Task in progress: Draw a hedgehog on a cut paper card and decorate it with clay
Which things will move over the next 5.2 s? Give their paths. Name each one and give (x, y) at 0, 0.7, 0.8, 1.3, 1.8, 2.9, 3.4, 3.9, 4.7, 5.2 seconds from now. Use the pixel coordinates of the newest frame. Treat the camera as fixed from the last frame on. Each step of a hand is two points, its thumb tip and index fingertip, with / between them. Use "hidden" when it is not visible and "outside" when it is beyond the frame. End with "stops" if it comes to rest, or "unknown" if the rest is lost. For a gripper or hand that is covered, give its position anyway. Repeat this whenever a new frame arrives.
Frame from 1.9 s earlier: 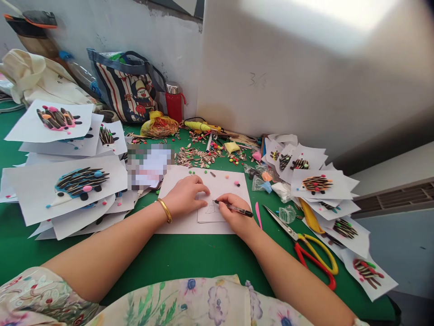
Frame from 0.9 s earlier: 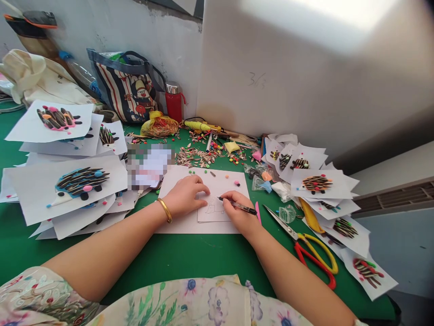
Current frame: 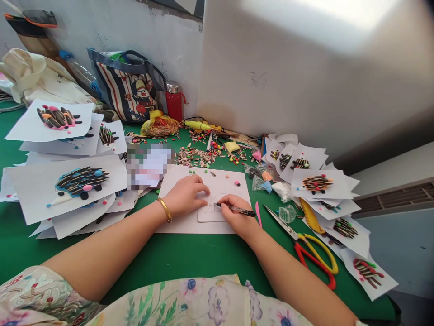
black pen: (237, 209) (239, 208) (239, 208) (240, 206) (240, 204) (242, 203) (246, 202) (245, 203) (241, 213) (240, 211)
right hand: (222, 205)/(217, 205) (225, 202)/(221, 202) (225, 202)/(220, 202) (227, 201)/(222, 200) (227, 199)/(222, 197) (229, 197)/(225, 196) (233, 196)/(229, 195) (232, 197)/(227, 197) (228, 205)/(223, 203) (224, 206)/(219, 206)

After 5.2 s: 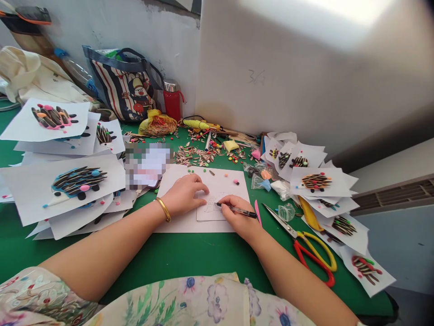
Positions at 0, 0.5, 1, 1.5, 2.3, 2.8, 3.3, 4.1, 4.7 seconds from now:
black pen: (239, 210) (240, 209) (241, 207) (244, 205) (245, 204) (247, 202) (249, 202) (241, 213) (243, 210)
right hand: (223, 205)/(218, 205) (225, 204)/(220, 204) (227, 202)/(222, 202) (229, 200)/(224, 200) (232, 198)/(227, 198) (234, 197)/(229, 197) (236, 197)/(231, 196) (226, 207)/(221, 206) (228, 205)/(223, 204)

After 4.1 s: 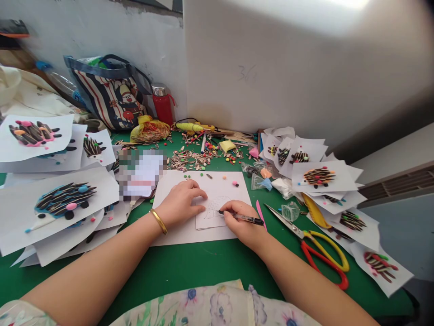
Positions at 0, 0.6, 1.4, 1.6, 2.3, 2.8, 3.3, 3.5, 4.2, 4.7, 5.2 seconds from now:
black pen: (243, 217) (245, 214) (246, 211) (247, 210) (248, 209) (250, 207) (252, 205) (250, 212) (243, 219) (245, 218) (247, 215)
right hand: (226, 213)/(220, 212) (228, 210)/(222, 209) (230, 207)/(225, 207) (231, 205)/(226, 206) (233, 204)/(228, 204) (235, 202)/(231, 202) (238, 201)/(233, 201) (234, 207)/(228, 208) (227, 214)/(221, 215) (229, 213)/(224, 214) (231, 210)/(225, 211)

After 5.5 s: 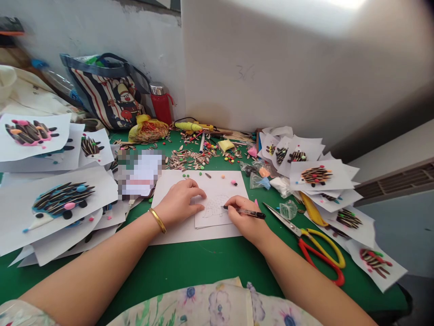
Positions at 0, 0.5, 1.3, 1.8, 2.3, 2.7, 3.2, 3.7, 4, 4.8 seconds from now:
black pen: (245, 212) (247, 209) (249, 206) (251, 204) (244, 216) (244, 216) (245, 215) (246, 213) (247, 211) (252, 207)
right hand: (230, 207)/(225, 209) (232, 206)/(227, 207) (235, 202)/(231, 202) (238, 200)/(233, 202) (229, 212)/(223, 214) (228, 213)/(223, 215) (230, 212)/(225, 214) (232, 209)/(227, 212) (233, 207)/(228, 210) (237, 204)/(233, 207)

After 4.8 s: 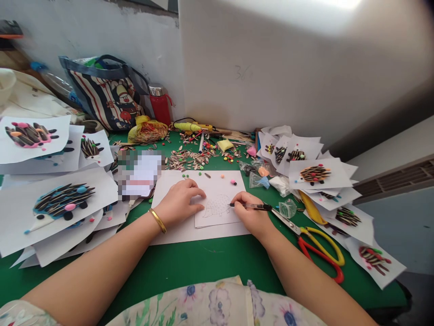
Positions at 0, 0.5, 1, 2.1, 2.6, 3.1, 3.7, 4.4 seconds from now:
right hand: (237, 204)/(233, 206) (239, 203)/(234, 205) (237, 205)/(232, 208) (236, 206)/(232, 210) (239, 204)/(234, 207) (241, 200)/(237, 203) (257, 195)/(244, 190) (235, 179)/(232, 180)

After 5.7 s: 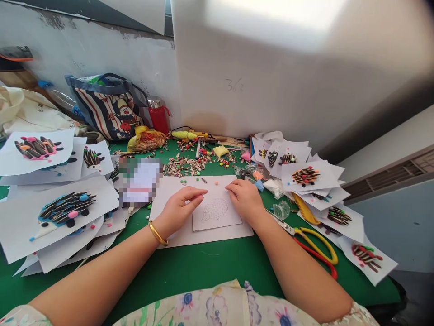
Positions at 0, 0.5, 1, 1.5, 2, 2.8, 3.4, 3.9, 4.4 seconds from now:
small pink clay ball: hidden hidden hidden (194, 189) (193, 190) (202, 198) (211, 206) (208, 208) (208, 209)
left hand: (204, 199)/(206, 193) (201, 195)/(203, 194) (201, 194)/(200, 199) (192, 190)/(194, 189) (195, 191)/(195, 189) (206, 198)/(202, 186) (212, 208)/(212, 205) (210, 203)/(211, 209) (213, 211)/(212, 216)
right hand: (231, 190)/(224, 190) (243, 183)/(239, 181) (243, 184)/(239, 183) (237, 190)/(233, 189) (250, 186)/(246, 183) (213, 204)/(211, 194) (210, 208)/(212, 209) (210, 212)/(207, 205) (208, 214)/(204, 207)

